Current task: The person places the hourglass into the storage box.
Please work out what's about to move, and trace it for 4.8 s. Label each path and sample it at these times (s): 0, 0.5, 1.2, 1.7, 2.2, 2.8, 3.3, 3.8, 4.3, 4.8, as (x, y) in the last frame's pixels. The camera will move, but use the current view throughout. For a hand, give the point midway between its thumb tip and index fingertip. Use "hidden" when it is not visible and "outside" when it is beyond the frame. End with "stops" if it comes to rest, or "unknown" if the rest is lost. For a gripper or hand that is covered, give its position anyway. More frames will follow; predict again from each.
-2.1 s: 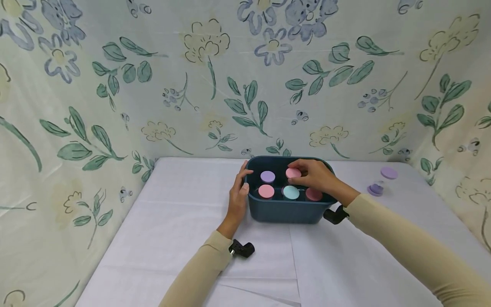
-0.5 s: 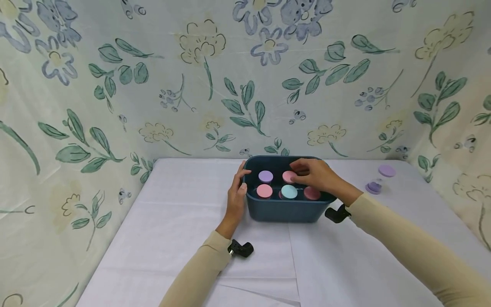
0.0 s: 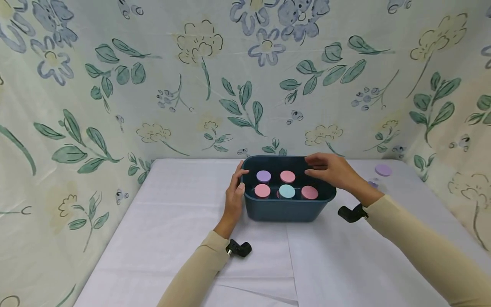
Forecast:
right hand: (310, 166) (322, 162) (351, 156) (367, 156) (380, 155) (388, 157) (387, 159) (389, 166) (388, 170) (389, 170)

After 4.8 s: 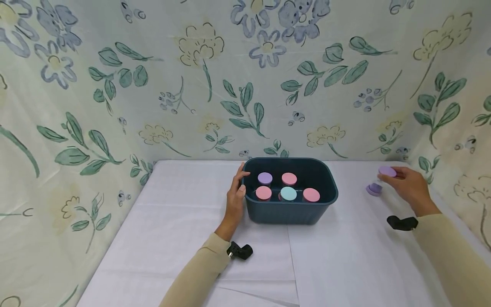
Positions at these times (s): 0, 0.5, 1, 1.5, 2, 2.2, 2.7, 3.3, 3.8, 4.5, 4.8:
purple hourglass: (381, 181) (376, 178) (368, 173) (361, 170) (356, 167) (352, 166) (344, 162) (335, 159) (322, 162) (319, 166) (315, 170)
right hand: (392, 172) (387, 170) (380, 164) (371, 159) (364, 156) (362, 155) (351, 151) (342, 147) (327, 150) (325, 156) (321, 160)

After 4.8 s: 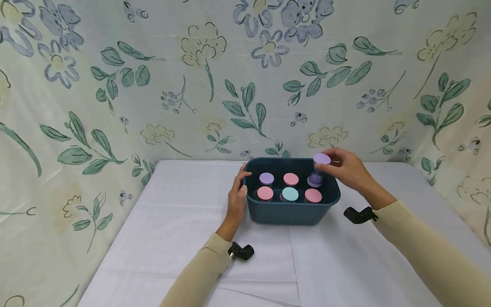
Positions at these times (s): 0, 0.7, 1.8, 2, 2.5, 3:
purple hourglass: (318, 171) (314, 176) (310, 181) stops
right hand: (323, 160) (319, 168) (316, 175) stops

